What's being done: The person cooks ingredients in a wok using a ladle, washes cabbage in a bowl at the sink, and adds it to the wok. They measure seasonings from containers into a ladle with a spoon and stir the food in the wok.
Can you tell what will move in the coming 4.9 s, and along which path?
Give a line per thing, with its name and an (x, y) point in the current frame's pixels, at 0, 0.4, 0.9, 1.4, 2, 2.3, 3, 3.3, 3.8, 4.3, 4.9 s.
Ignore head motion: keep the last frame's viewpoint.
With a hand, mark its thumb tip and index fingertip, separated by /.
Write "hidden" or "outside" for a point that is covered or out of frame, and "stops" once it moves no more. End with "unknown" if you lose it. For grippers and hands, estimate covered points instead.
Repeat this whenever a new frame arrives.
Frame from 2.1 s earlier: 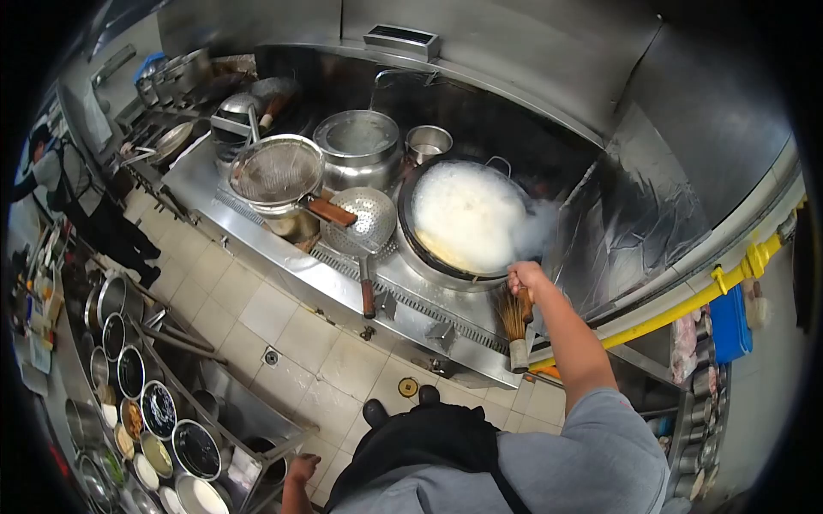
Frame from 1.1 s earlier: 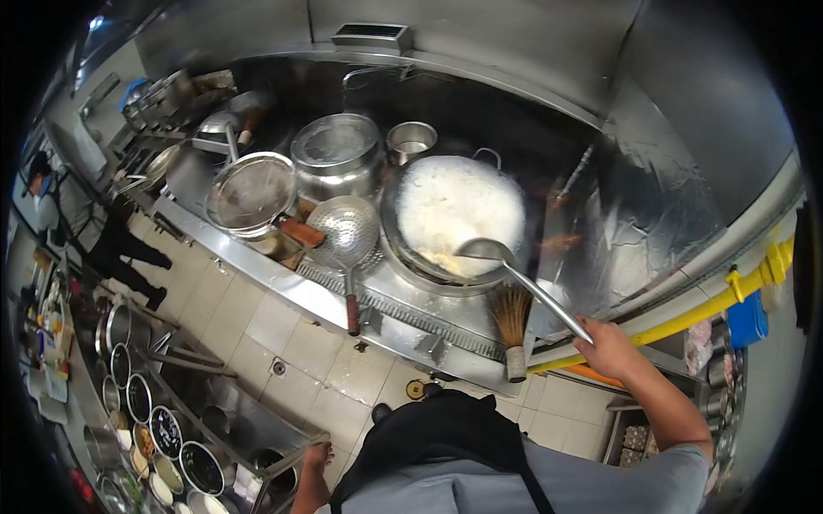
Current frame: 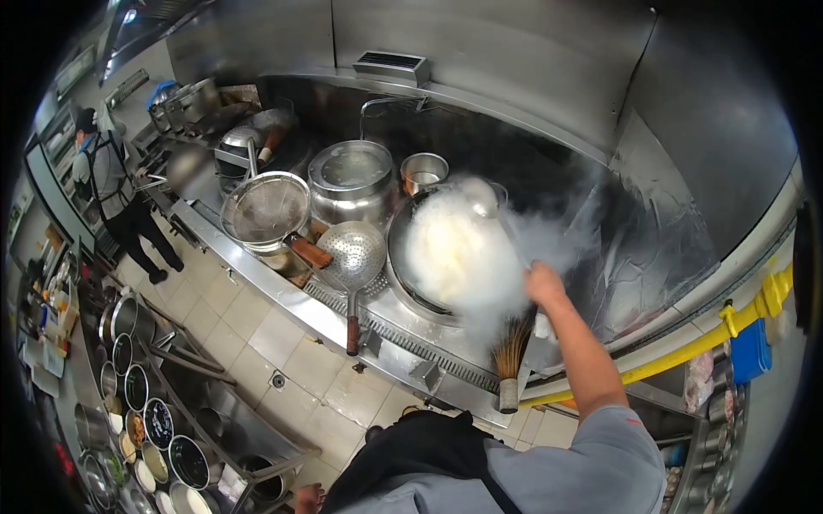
long steel ladle with wooden grip: (511, 239) (494, 276) (502, 255) (409, 122) (509, 217) (498, 281) (512, 284) (510, 264) (484, 297) (510, 267) (484, 307)
long swivel faucet spout: (386, 100) (386, 100) (386, 100) (364, 86) (390, 87) stops
left hand: (326, 485)/(324, 477) (317, 380)/(329, 379) (269, 265)/(299, 263) (283, 405)/(296, 401) (318, 430)/(319, 428) (319, 432)/(314, 430) (327, 459)/(328, 464) (324, 449)/(326, 454) (326, 463)/(328, 468) (321, 457)/(323, 462) (332, 467)/(332, 472)
right hand: (525, 271)/(528, 275) (504, 290)/(505, 302) (521, 312)/(528, 312) (414, 146)/(418, 151) (525, 259)/(531, 261) (500, 307)/(497, 312) (524, 341)/(529, 340) (532, 320)/(538, 316) (504, 329)/(501, 335) (513, 294)/(519, 302) (509, 329)/(503, 341)

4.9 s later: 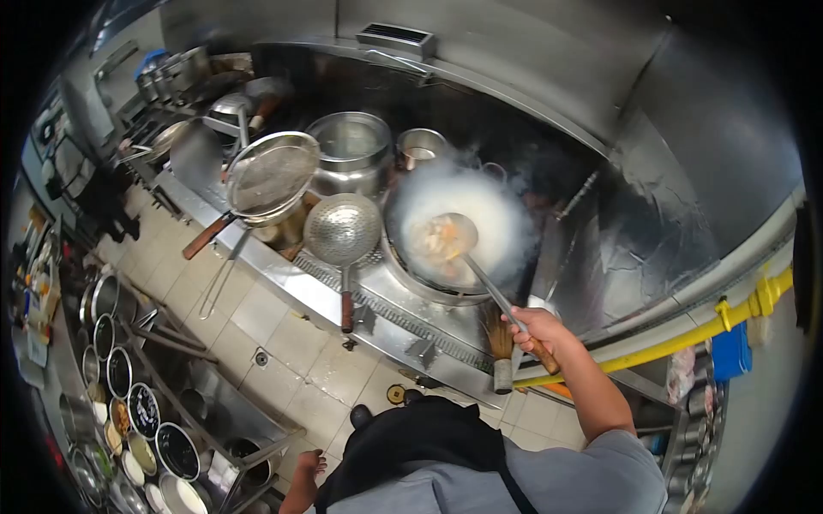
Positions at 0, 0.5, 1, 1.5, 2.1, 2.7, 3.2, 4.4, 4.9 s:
long steel ladle with wooden grip: (489, 285) (536, 307) (488, 269) (513, 220) (484, 281) (511, 258) (484, 260) hidden hidden
left hand: (322, 450)/(323, 455) (308, 423)/(309, 429) (313, 442)/(316, 446) (317, 456)/(320, 459) (315, 448)/(318, 450) (315, 436)/(314, 438) (336, 493)/(321, 493) outside (538, 500)/(537, 496)
right hand: (513, 309)/(506, 321) (579, 351)/(577, 334) (517, 310)/(518, 292) (523, 250)/(528, 246) (501, 304)/(499, 307) (522, 306)/(526, 307) (495, 294)/(505, 261) outside outside

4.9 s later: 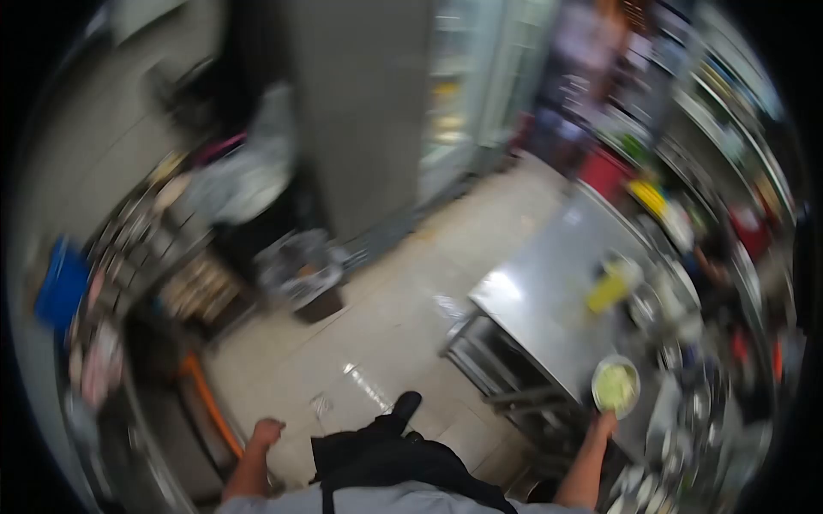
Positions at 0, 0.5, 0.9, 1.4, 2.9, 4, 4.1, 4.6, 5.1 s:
small steel bowl: (616, 387) (338, 342) (137, 390) (107, 449) (102, 456) (104, 440) (102, 437) (97, 437) (102, 449)
chopped cabbage: (616, 387) (341, 343) (142, 390) (109, 449) (103, 450) (108, 441) (103, 434) (101, 436) (129, 460)
left hand: (284, 427)/(283, 426) (133, 446)/(134, 442) (99, 465)/(103, 465) (86, 456)/(85, 452) (111, 450)/(104, 454) (98, 447)/(96, 447) (100, 437)/(97, 441) (97, 435)/(100, 439) (105, 453)/(104, 443)
right hand: (611, 404)/(607, 403) (362, 366)/(359, 358) (139, 384)/(142, 385) (114, 441)/(116, 443) (111, 453)/(112, 454) (112, 437)/(114, 438) (110, 435)/(112, 436) (102, 434)/(105, 431) (110, 450)/(109, 446)

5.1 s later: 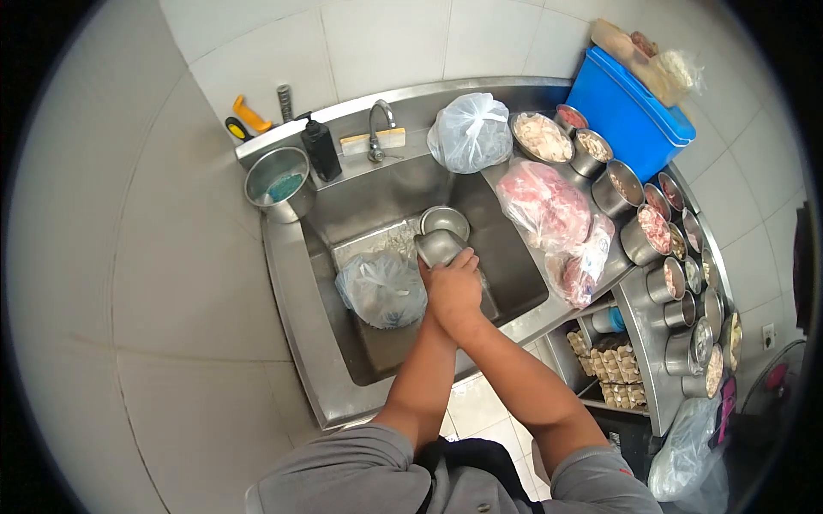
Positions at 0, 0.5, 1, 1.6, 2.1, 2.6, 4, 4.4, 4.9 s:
long steel ladle with wooden grip: hidden (180, 449) (180, 449) (165, 446) (159, 456) (159, 423) hidden hidden hidden
small steel bowl: (440, 249) (415, 327) outside (111, 423) (105, 434) outside outside outside outside
chopped cabbage: (432, 315) (405, 409) (380, 487) (127, 413) (158, 418) stops
left hand: (431, 243)/(449, 241) (405, 317)/(432, 305) outside (110, 432)/(111, 430) (102, 452)/(104, 451) outside outside unknown
right hand: (441, 275)/(449, 270) (416, 376)/(424, 363) outside (187, 483)/(189, 468) (176, 485)/(182, 483) (181, 458)/(185, 450) unknown

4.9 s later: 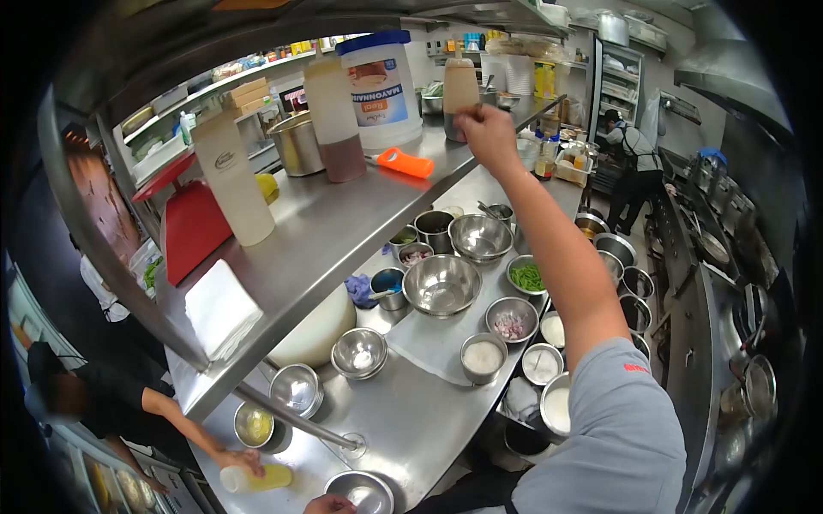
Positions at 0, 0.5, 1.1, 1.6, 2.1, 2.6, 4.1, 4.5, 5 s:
small seasoning jar with metal lid: hidden hidden hidden (532, 160) (601, 446) hidden hidden hidden hidden
left hand: (353, 507)/(350, 506) (371, 497)/(369, 497) (390, 492)/(384, 492) (447, 408)/(443, 393) (593, 469)/(593, 449) outside unknown
right hand: (471, 115)/(469, 109) (451, 90)/(447, 97) (414, 111)/(414, 104) (521, 160)/(535, 141) (579, 442)/(596, 429) outside unknown

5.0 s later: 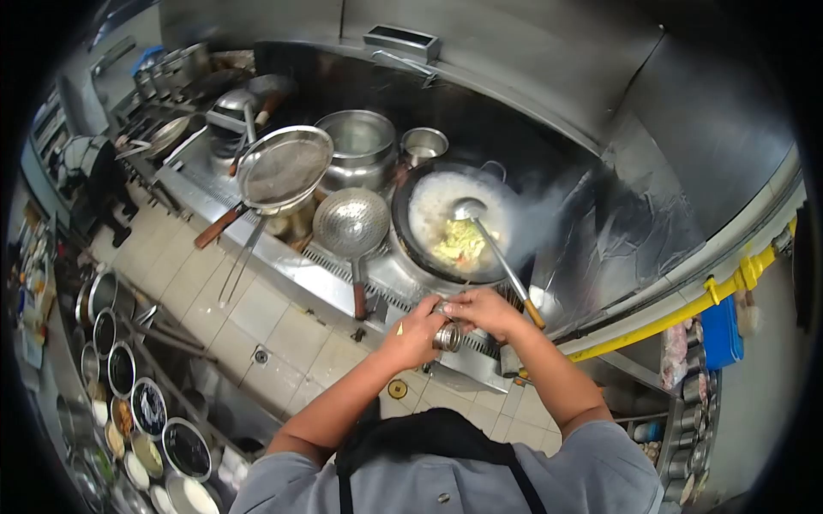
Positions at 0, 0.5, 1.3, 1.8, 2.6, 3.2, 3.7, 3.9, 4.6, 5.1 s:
small seasoning jar with metal lid: (445, 335) (408, 432) outside outside hidden hidden hidden hidden hidden hidden
left hand: (439, 347)/(449, 317) (408, 440)/(395, 417) outside outside unknown
right hand: (446, 308)/(445, 304) (439, 443)/(405, 432) outside unknown

